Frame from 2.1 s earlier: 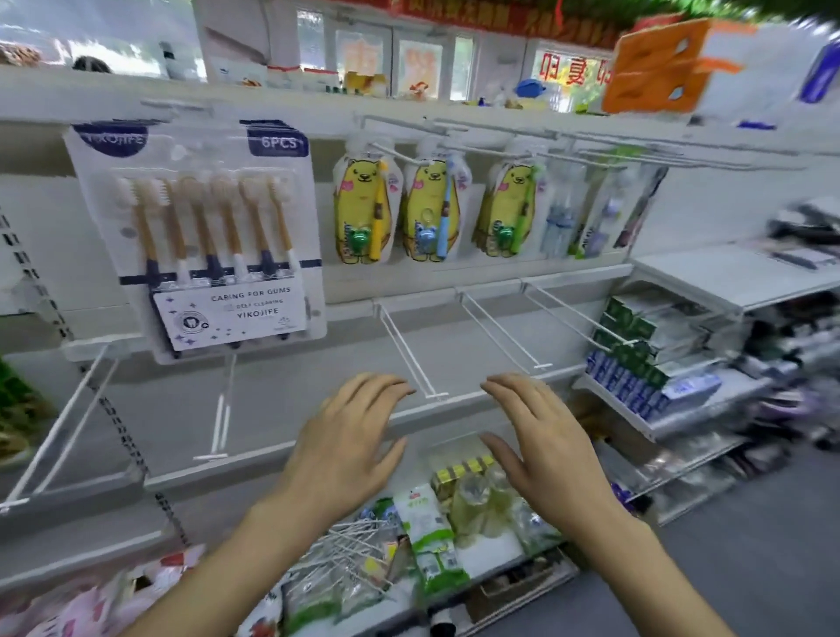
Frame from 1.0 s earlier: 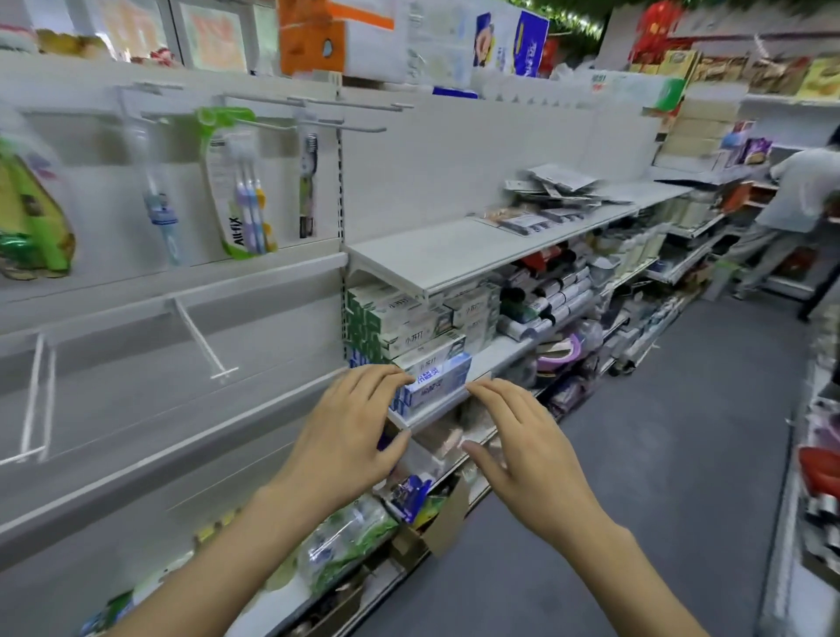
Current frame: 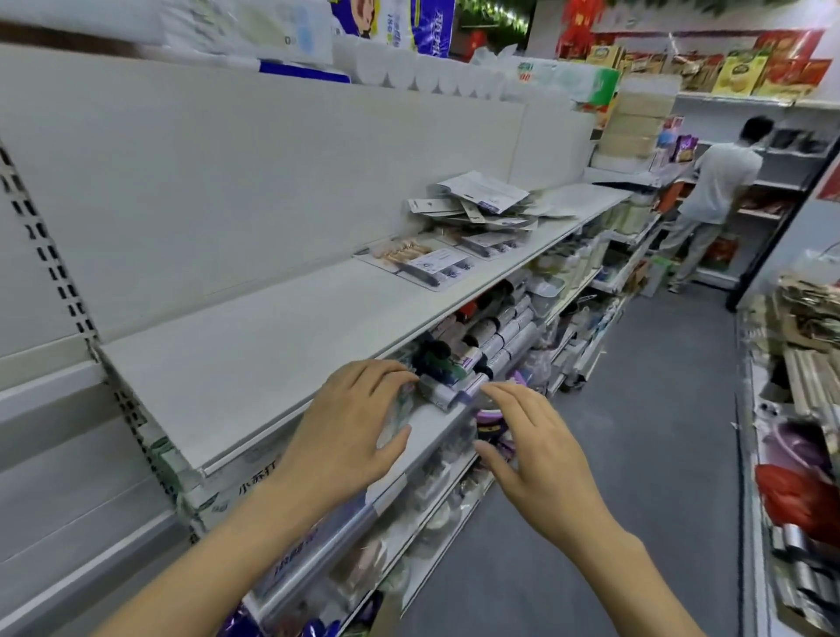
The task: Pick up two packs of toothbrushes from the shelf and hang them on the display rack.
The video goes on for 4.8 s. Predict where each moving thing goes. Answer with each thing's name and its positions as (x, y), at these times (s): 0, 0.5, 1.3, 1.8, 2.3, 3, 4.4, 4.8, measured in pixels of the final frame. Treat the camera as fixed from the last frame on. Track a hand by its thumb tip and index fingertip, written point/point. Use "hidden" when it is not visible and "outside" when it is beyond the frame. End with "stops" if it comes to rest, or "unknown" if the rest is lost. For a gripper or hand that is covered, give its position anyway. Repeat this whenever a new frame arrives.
six-pack of toothbrushes: (420, 260) (420, 260) (420, 260) (425, 273) (417, 300) (422, 312) (358, 491) outside
single pink toothbrush pack: hidden hidden hidden (475, 208) (486, 187) (499, 210) (468, 319) (348, 477)
left hand: (406, 428)/(409, 380) (474, 316)/(462, 290) (453, 255)/(419, 244) (451, 257)/(421, 261) (446, 276)/(394, 295) (445, 303)/(398, 285) (457, 513)/(356, 580) outside
right hand: (476, 443)/(484, 388) (529, 323)/(526, 290) (497, 235)/(486, 214) (483, 207)/(475, 207) (489, 178)/(491, 174) (497, 186)/(492, 171) (442, 269)/(433, 264) (311, 427)/(284, 398)

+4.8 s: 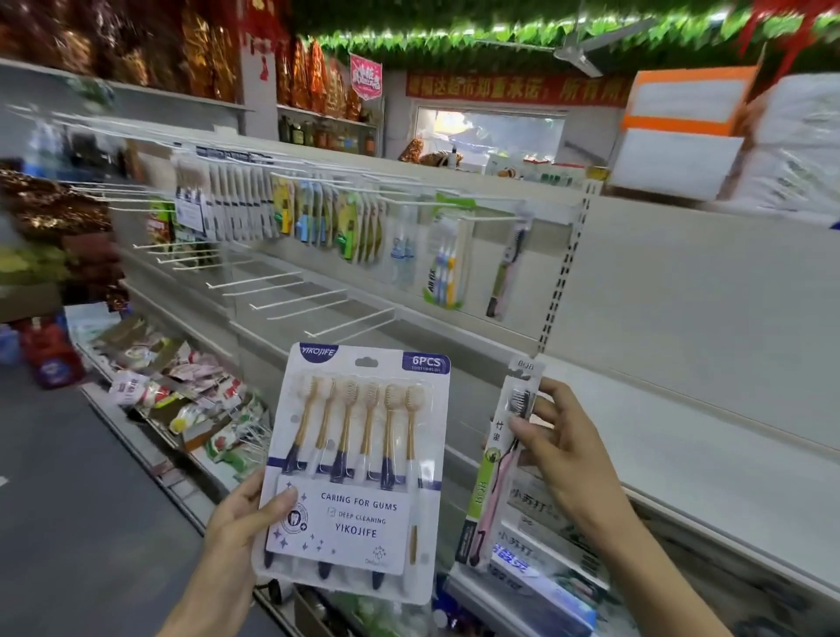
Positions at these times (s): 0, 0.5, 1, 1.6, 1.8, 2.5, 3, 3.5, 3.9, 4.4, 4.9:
six-pack of toothbrushes: (356, 470) (295, 444) (323, 426) (395, 379) (409, 364) (403, 350) (371, 344) (339, 328) (270, 319) (158, 330) (72, 326)
single pink toothbrush pack: (499, 462) (457, 362) (471, 288) (488, 274) (492, 271) (507, 274) stops
left hand: (300, 506)/(306, 468) (248, 458)/(260, 445) (258, 454)/(276, 428) (343, 408)/(351, 391) (366, 396)/(366, 384) (354, 392)/(368, 379) (330, 370)/(348, 364) (319, 364)/(328, 355) (253, 355)/(264, 351) (135, 370)/(139, 373) (54, 377)/(53, 363)
right hand: (514, 420)/(516, 388) (460, 317)/(462, 300) (468, 251)/(471, 239) (482, 240)/(489, 229) (491, 237)/(496, 234) (505, 240)/(506, 260) (513, 268)/(532, 257) (399, 298)/(403, 293) (319, 303)/(323, 290) (199, 311)/(197, 300) (104, 317)/(110, 306)

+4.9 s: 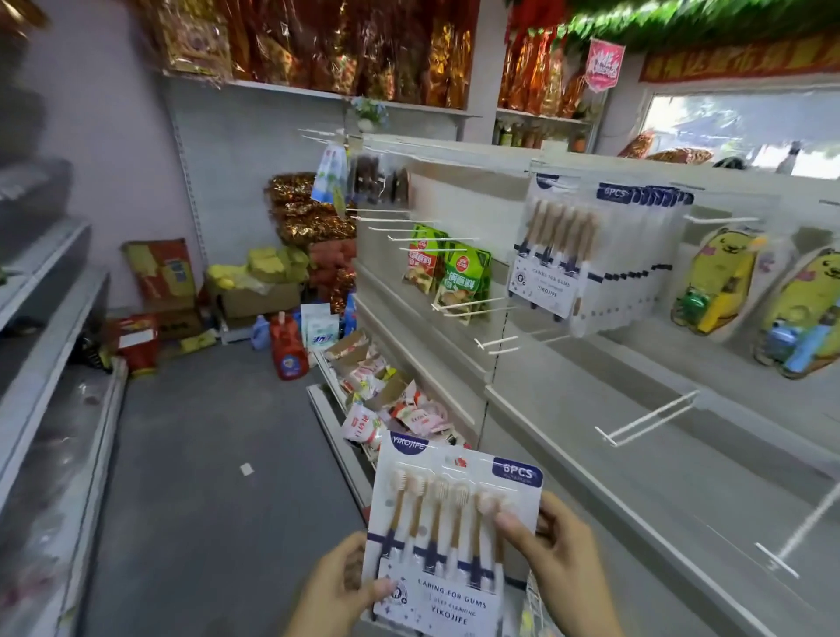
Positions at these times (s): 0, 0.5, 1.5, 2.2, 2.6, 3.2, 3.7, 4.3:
six-pack of toothbrushes: (450, 539) (436, 475) (482, 401) (536, 389) (544, 384) (555, 372) stops
left hand: (397, 595)/(389, 551) (397, 503)/(394, 474) (446, 404)/(451, 389) (501, 366)/(499, 376) (519, 369)/(518, 367) (487, 385)/(500, 365) (491, 439)/(524, 421) outside
right hand: (493, 523)/(495, 493) (462, 459)/(469, 436) (502, 377)/(507, 368) (561, 370)/(560, 374) (569, 340)/(587, 351) (553, 417)/(569, 404) (523, 478)/(552, 460) outside

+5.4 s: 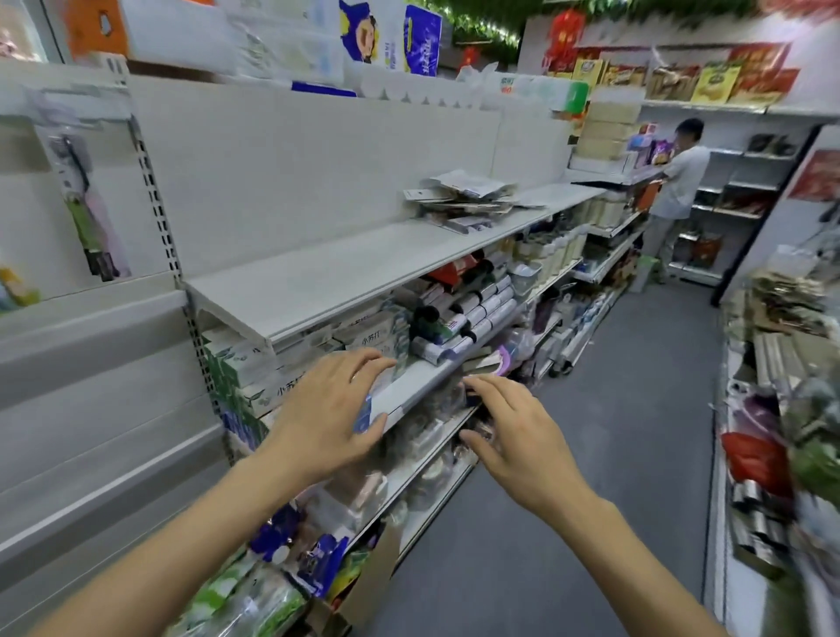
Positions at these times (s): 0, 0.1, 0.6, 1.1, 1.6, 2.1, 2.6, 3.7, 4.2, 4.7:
six-pack of toothbrushes: hidden hidden (470, 208) (470, 208) (470, 208) (470, 208) (475, 208) (473, 156) (478, 177) (466, 179)
six-pack of toothbrushes: (467, 183) (467, 183) (467, 183) (467, 183) (467, 183) (467, 183) (464, 175) (500, 130) (474, 158) (459, 159)
left hand: (384, 411)/(388, 365) (407, 375)/(407, 335) (479, 309)/(479, 281) (518, 281)/(512, 258) (480, 230)/(478, 208) (454, 212)/(463, 200) (455, 210)/(465, 195) (460, 163)/(462, 155) (464, 182)/(464, 173) (457, 193)/(452, 186)
right hand: (462, 431)/(467, 379) (476, 395)/(481, 348) (531, 318)/(532, 289) (558, 281)/(553, 259) (527, 228)/(524, 211) (510, 193)/(499, 178) (495, 184)/(486, 175) (519, 145)/(511, 148) (492, 180)/(488, 176) (483, 169)/(480, 168)

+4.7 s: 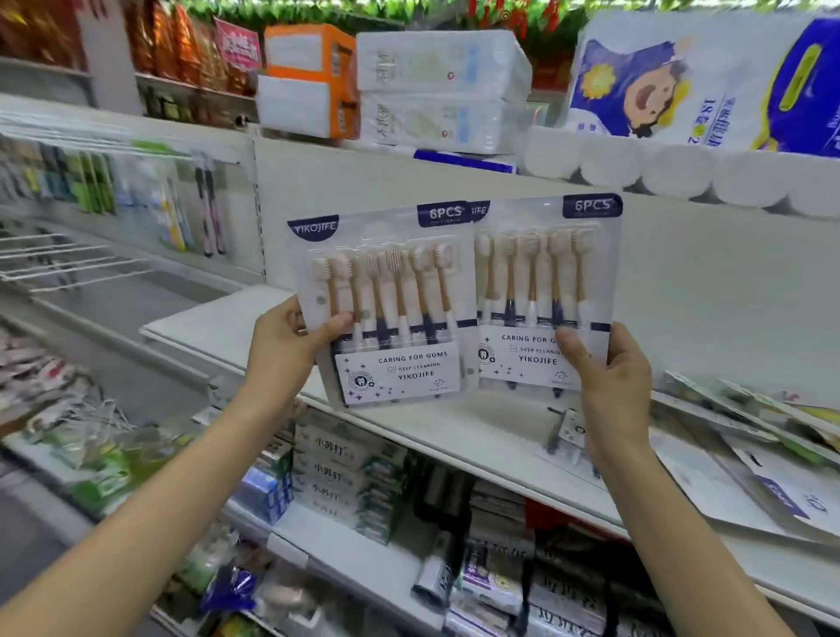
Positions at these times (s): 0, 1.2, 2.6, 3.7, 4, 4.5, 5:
six-pack of toothbrushes: (387, 306) outside outside outside outside outside outside
six-pack of toothbrushes: (541, 292) outside outside outside outside outside outside
left hand: (348, 317)/(346, 302) outside outside outside outside outside outside
right hand: (560, 330)/(569, 327) outside outside outside outside outside outside

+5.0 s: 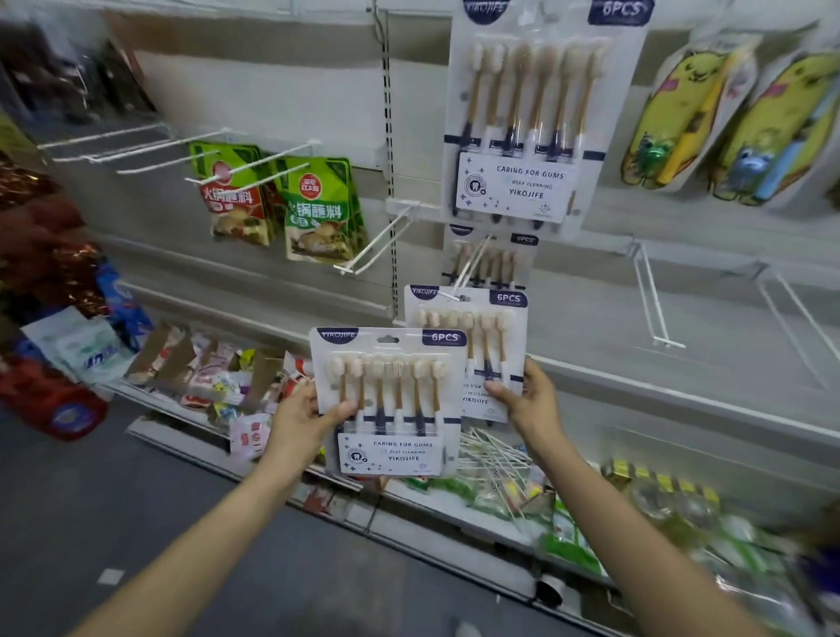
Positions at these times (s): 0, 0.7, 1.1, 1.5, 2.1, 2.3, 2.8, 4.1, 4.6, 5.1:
six-pack of toothbrushes: (388, 402) (385, 407) (416, 399) (432, 393) (445, 374) (447, 361) (457, 327) (473, 280) stops
six-pack of toothbrushes: (470, 348) (482, 297) (482, 285) (483, 280) (483, 280) (483, 280) (483, 280) hidden hidden hidden
left hand: (353, 404)/(351, 385) (344, 416)/(342, 399) (377, 411)/(374, 390) (395, 399)/(392, 381) (412, 375)/(416, 361) (420, 368)/(415, 353) (428, 357)/(425, 335) (440, 326)/(444, 284) (524, 373)/(542, 328) (733, 481)/(779, 431)
right hand: (485, 386)/(497, 361) (490, 322)/(503, 307) (490, 305)/(501, 296) (517, 303)/(535, 296) (484, 365)/(485, 343) (486, 355)/(488, 335) (489, 315)/(493, 299) (519, 317)/(531, 298) (579, 392)/(599, 358) (827, 566)/outside

